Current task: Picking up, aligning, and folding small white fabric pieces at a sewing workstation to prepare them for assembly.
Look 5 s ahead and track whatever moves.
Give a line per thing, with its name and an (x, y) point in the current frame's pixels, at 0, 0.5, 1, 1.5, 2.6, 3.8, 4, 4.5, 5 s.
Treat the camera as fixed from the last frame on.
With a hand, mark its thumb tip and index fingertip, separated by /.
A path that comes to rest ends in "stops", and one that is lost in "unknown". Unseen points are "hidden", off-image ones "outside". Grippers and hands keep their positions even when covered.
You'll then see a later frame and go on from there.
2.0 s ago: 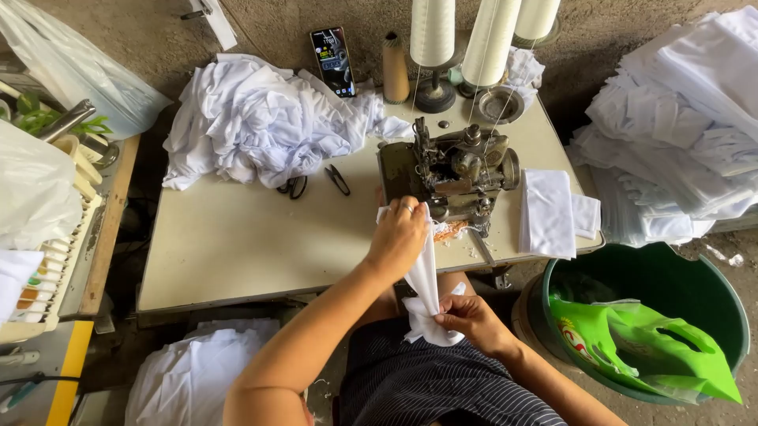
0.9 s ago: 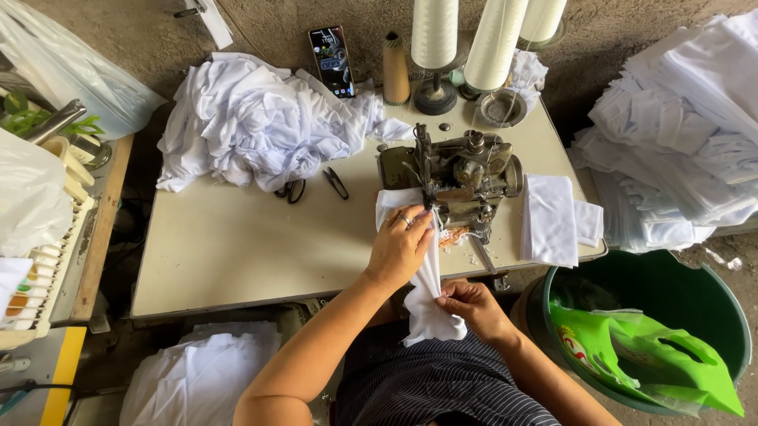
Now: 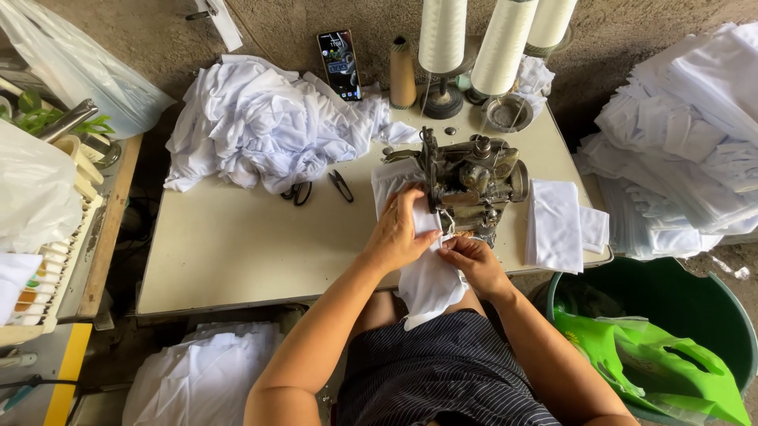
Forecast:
small white fabric shorts: (424, 243) (425, 234) (425, 238) (429, 249) (442, 242) (434, 245) (434, 243) (414, 215) (415, 225)
left hand: (441, 232)/(422, 193) (441, 217)/(415, 169) (424, 296)/(414, 292) (466, 310)/(459, 307) (425, 248)/(425, 245) (439, 234)/(436, 217) (444, 233)/(441, 217) (444, 237)/(443, 227) (425, 199)/(420, 177)
right hand: (437, 250)/(435, 254) (450, 264)/(446, 272) (457, 300)/(455, 305) (478, 314)/(478, 313) (515, 288)/(529, 263) (474, 327)/(474, 328) (476, 326)/(479, 328) (440, 304)/(436, 307) (436, 275)/(440, 274)

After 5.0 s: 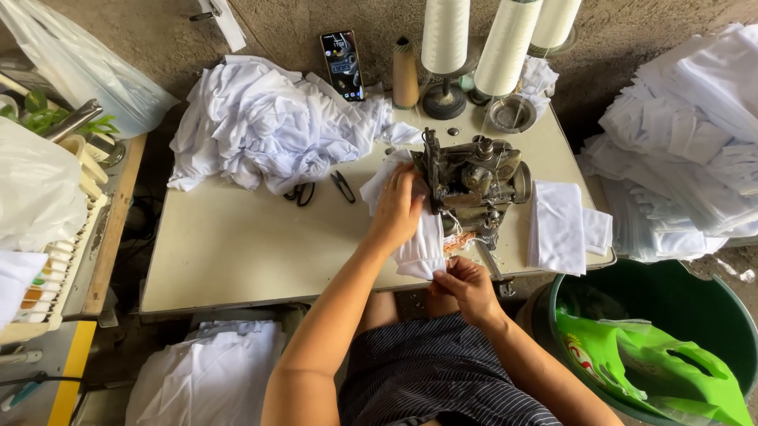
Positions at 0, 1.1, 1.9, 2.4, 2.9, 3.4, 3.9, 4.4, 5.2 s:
small white fabric shorts: (415, 222) (401, 186) (394, 291) (448, 289) (388, 342) (332, 368) (190, 316) (210, 255) (218, 249)
left hand: (425, 197)/(419, 174) (389, 134)/(383, 132) (381, 298)/(378, 268) (436, 330)/(423, 321) (295, 378)/(290, 375) (334, 418)/(349, 381) (175, 287)/(178, 283) (216, 299)/(207, 302) (246, 172)/(240, 179)
right hand: (435, 272)/(439, 272) (437, 237)/(432, 220) (435, 242)/(433, 243) (473, 217)/(477, 220) (499, 317)/(483, 282) (424, 379)/(430, 378) (246, 228)/(245, 216) (295, 254)/(293, 237) (361, 277)/(360, 271)

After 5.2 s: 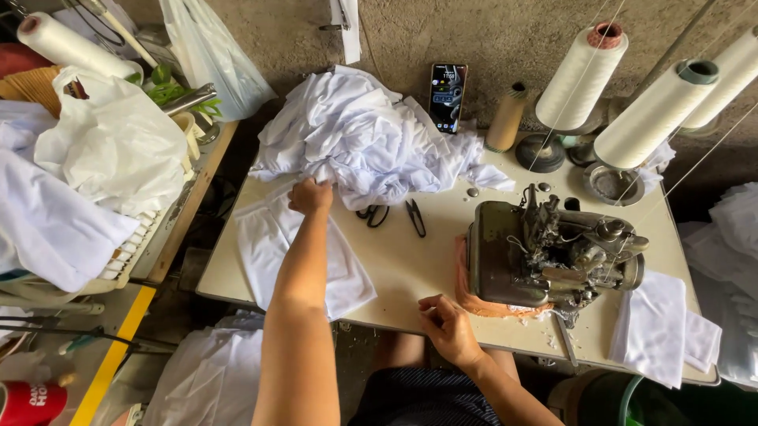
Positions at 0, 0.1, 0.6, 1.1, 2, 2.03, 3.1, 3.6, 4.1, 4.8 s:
small folded white fabric piece: hidden (326, 179) (476, 319) (721, 229) (656, 249) stops
small white fabric shorts: hidden hidden hidden (368, 144) (475, 265) (482, 294) (529, 413) (560, 409) (512, 391) (480, 378)
left hand: (325, 179)/(318, 184) (333, 174)/(329, 180) (459, 310)/(458, 284) (380, 152)/(372, 136) (435, 223)/(464, 221) (439, 252)/(467, 245) (484, 394)/(455, 375) outside (580, 355)/(543, 337) (509, 309)/(513, 314)
right hand: (421, 314)/(420, 308) (422, 314)/(422, 307) (478, 316)/(481, 307) (712, 235)/(719, 230) (524, 329)/(626, 293) (510, 331)/(605, 298) (624, 389)/(630, 367) (542, 335)/(539, 322) (575, 357)/(578, 342) (488, 409)/(487, 406)

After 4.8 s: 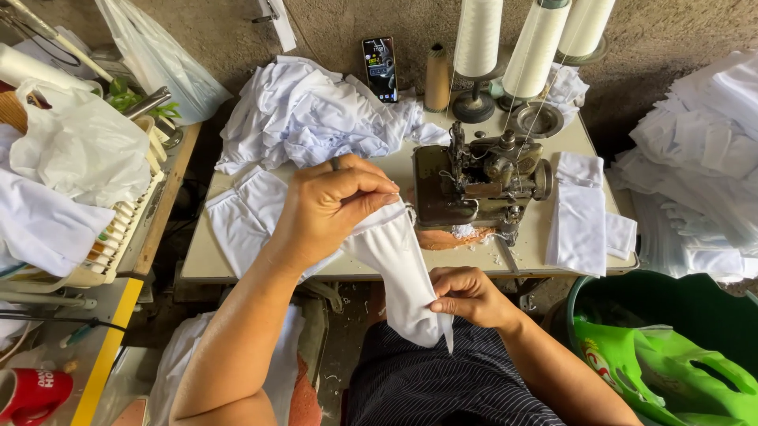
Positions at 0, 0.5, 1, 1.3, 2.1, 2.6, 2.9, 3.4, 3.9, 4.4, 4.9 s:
small white fabric shorts: (403, 270) (423, 240) (430, 251) (440, 263) (457, 270) (449, 266) (447, 256) (444, 236) (442, 222) stops
left hand: (396, 190)/(398, 192) (384, 194)/(382, 195) (445, 188)/(448, 177) (455, 208)/(447, 205) (460, 226)/(465, 202) (462, 225)/(462, 209) (468, 229)/(465, 207) (456, 221)/(459, 210) (462, 213)/(444, 158) (464, 274)/(443, 278) (446, 286)/(437, 286)
right hand: (428, 309)/(428, 309) (458, 252)/(463, 247) (449, 302)/(453, 299) (451, 318)/(452, 325) (474, 309)/(469, 307) (456, 293)/(457, 298) (453, 275)/(453, 280) (454, 247)/(454, 253) (462, 242)/(460, 250) (476, 266)/(470, 275) (476, 262)/(452, 273)

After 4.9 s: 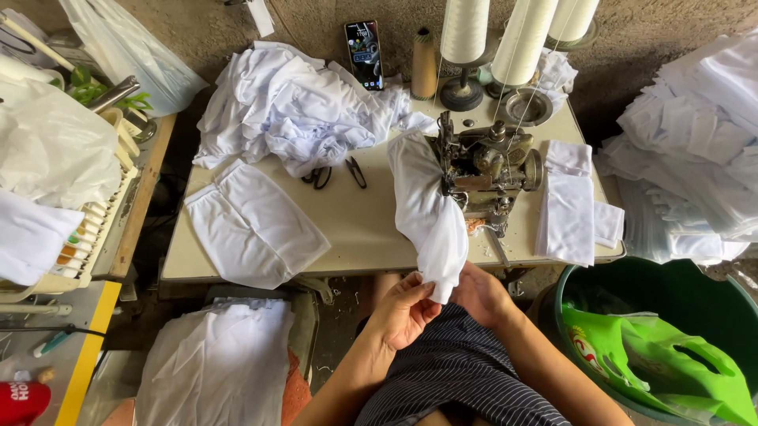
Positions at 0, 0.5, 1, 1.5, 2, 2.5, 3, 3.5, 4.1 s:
small white fabric shorts: (429, 215) (436, 224) (436, 223) (439, 220) (427, 222) (428, 224) (418, 209) (420, 209) (420, 185)
left hand: (434, 283)/(425, 283) (422, 272)/(412, 278) (478, 280)/(473, 280) (468, 267)/(480, 296) (369, 168)/(359, 187) (450, 216)/(449, 199) (446, 218)/(445, 203) (429, 172)/(422, 147) (417, 137)/(410, 137)
right hand: (463, 256)/(439, 268) (489, 290)/(497, 283) (485, 283)/(488, 283) (497, 282)/(507, 273) (474, 305)/(475, 299) (464, 306)/(467, 303) (440, 280)/(446, 281) (443, 252)/(449, 251) (450, 219)/(446, 214)

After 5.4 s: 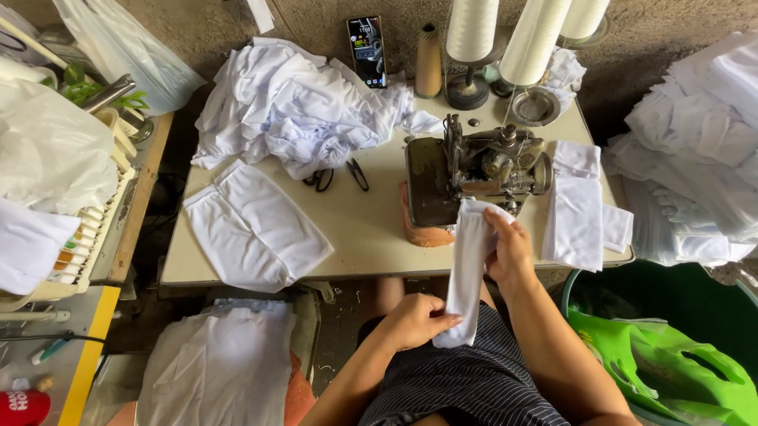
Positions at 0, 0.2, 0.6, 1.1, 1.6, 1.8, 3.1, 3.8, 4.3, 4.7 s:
small white fabric shorts: (468, 270) (467, 264) (441, 326) (415, 337) (215, 233) (191, 228) (251, 229) stops
small white fabric shorts: hidden hidden hidden hidden hidden hidden (280, 58) (395, 282) (402, 302) (426, 336)
left hand: (459, 324)/(444, 329) (412, 324)/(406, 318) (351, 407)/(356, 392) (381, 356)/(386, 362) (162, 235)/(153, 228) (139, 244)/(129, 241) (251, 37)/(255, 37) (360, 221)/(363, 189) (412, 260)/(414, 249) (429, 287)/(436, 283)
right hand: (486, 210)/(489, 218) (502, 214)/(501, 211) (584, 349)/(563, 346) (459, 345)/(450, 347) (267, 181)/(267, 178) (257, 200)/(257, 190) (476, 340)/(461, 306) (372, 224)/(371, 219) (416, 265)/(422, 280) (429, 308)/(423, 280)

